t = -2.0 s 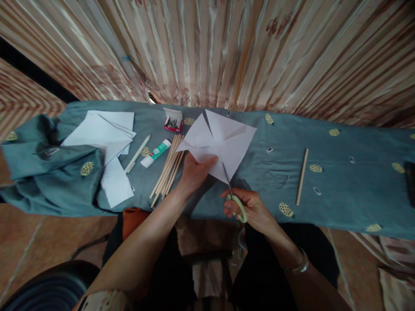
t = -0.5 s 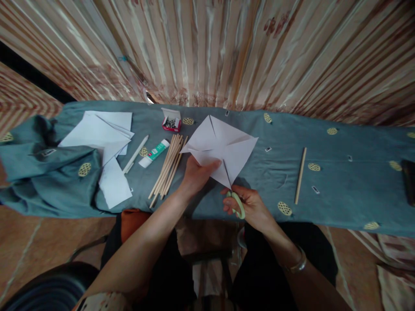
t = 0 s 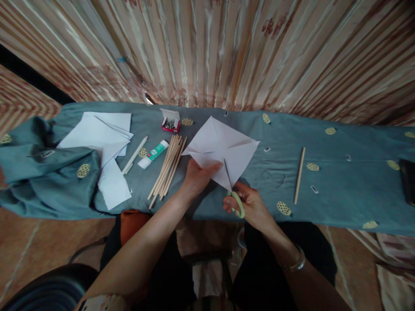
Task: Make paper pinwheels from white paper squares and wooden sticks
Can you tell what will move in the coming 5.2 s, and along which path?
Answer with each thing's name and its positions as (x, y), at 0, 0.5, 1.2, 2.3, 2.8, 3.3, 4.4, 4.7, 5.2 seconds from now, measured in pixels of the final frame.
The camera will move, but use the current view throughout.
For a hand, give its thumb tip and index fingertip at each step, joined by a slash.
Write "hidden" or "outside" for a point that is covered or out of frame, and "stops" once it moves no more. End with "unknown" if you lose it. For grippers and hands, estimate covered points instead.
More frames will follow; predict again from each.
white paper square with diagonal cuts: (220, 149) (223, 152) (223, 152) (223, 152) (220, 152) (223, 163) (217, 164) stops
green-handled scissors: (232, 192) (233, 191) (233, 191) (233, 191) (232, 195) (274, 179) (266, 167) stops
left hand: (224, 164)/(217, 160) (226, 166)/(219, 161) (225, 166)/(219, 162) (225, 166)/(218, 163) (222, 163)/(216, 157) (224, 173)/(219, 159) (186, 181)/(194, 176) (191, 189)/(198, 187) (153, 165)/(149, 150)
right hand: (220, 200)/(223, 192) (221, 198)/(230, 200) (222, 197)/(228, 200) (223, 196)/(227, 200) (220, 206)/(225, 198) (268, 189)/(275, 178) (268, 175)/(270, 172) (260, 172)/(259, 167) (237, 173)/(236, 163)

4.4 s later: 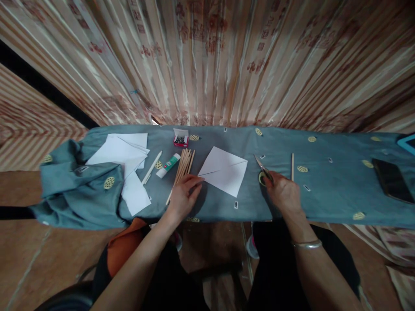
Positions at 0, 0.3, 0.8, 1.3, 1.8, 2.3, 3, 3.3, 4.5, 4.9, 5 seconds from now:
green and white glue stick: (170, 164) (170, 164) (170, 165) (184, 163) (239, 184) (252, 179) (255, 171) (244, 153) (241, 163) (238, 162) (237, 162)
white glue stick cap: (160, 174) (160, 174) (161, 173) (172, 173) (213, 195) (194, 170) (196, 165) stops
left hand: (200, 185)/(205, 181) (204, 192)/(209, 191) (169, 174)/(166, 162) (180, 174)/(180, 164) (221, 197)/(220, 183) (194, 171)/(199, 162) (222, 184)/(226, 173) (234, 194)/(231, 174) (232, 197)/(233, 179) stops
right hand: (267, 177)/(268, 175) (259, 175)/(258, 172) (241, 176)/(239, 169) (236, 181)/(234, 174) (246, 180)/(243, 183) (262, 169)/(253, 175) (257, 163)/(255, 167) (244, 144)/(243, 152) (232, 168)/(234, 163) (230, 167)/(233, 164) (229, 167)/(233, 164)

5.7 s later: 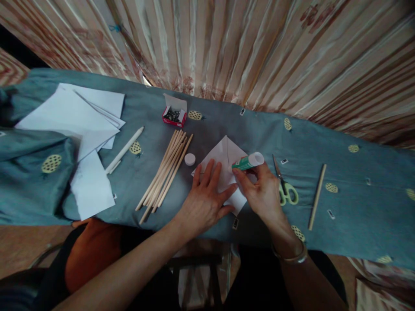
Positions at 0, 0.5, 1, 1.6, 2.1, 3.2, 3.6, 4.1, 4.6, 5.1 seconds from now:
green and white glue stick: (247, 162) (244, 164) (241, 170) (242, 176) (247, 176) (252, 170) (251, 167) (248, 166) (244, 168) (243, 171)
right hand: (235, 168)/(240, 165) (233, 171)/(237, 166) (233, 176)/(233, 167) (235, 181)/(232, 170) (239, 181)/(236, 171) (241, 176)/(241, 168) (240, 173)/(241, 165) (237, 172)/(239, 164) (235, 174)/(236, 165) (234, 177)/(234, 167)

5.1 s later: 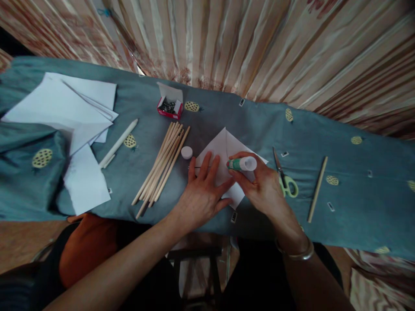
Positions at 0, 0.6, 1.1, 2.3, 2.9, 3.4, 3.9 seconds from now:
green and white glue stick: (241, 164) (251, 161) (281, 150) (253, 163) (250, 164) (230, 172) (152, 141)
white glue stick cap: (187, 153) (187, 153) (187, 153) (219, 159) (219, 162) (205, 169) (135, 152)
left hand: (231, 203)/(236, 178) (229, 202)/(235, 179) (232, 202)/(238, 177) (226, 169)/(220, 153) (226, 171)/(220, 156) (221, 179)/(217, 167) (146, 150)/(141, 144)
right hand: (232, 170)/(232, 160) (241, 167)/(243, 159) (286, 148)/(277, 150) (256, 164)/(254, 158) (251, 166)/(251, 159) (229, 179)/(231, 167) (246, 169)/(244, 161)

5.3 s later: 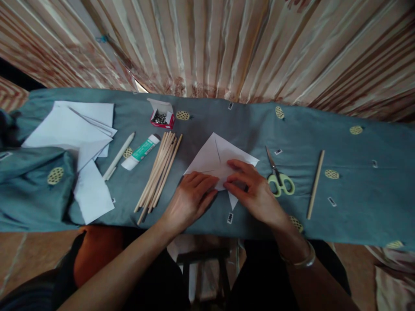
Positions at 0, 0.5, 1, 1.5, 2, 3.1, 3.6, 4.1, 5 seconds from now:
left hand: (216, 191)/(220, 184) (216, 190)/(221, 187) (217, 191)/(220, 187) (216, 191)/(220, 187) (217, 190)/(221, 186) (194, 174)/(203, 170) (217, 200)/(218, 196) (216, 201)/(216, 195) (213, 196)/(217, 191)
right hand: (226, 184)/(225, 186) (225, 180)/(224, 181) (225, 180)/(224, 181) (226, 179)/(222, 175) (231, 179)/(217, 173) (250, 170)/(246, 160) (239, 178)/(232, 176) (227, 185)/(223, 185) (220, 177)/(218, 180)

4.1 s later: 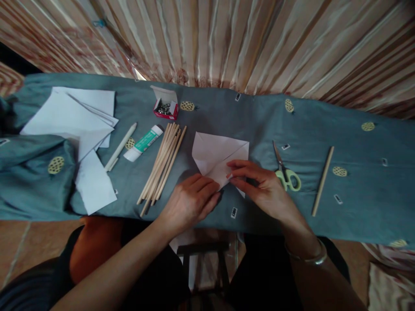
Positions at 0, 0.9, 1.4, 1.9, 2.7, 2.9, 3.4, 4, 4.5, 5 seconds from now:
left hand: (221, 194)/(220, 188) (218, 190)/(221, 185) (218, 191)/(222, 185) (218, 191)/(221, 186) (216, 192)/(220, 187) (211, 187)/(218, 183) (219, 195)/(220, 186) (216, 192)/(216, 191) (216, 196)/(225, 184) (217, 196)/(221, 190)
right hand: (233, 179)/(228, 179) (225, 171)/(223, 174) (225, 171)/(220, 172) (226, 176)/(211, 168) (245, 156)/(238, 137) (247, 152)/(245, 137) (249, 174)/(249, 160) (240, 183)/(232, 179) (227, 174)/(225, 176) (224, 174)/(223, 174)

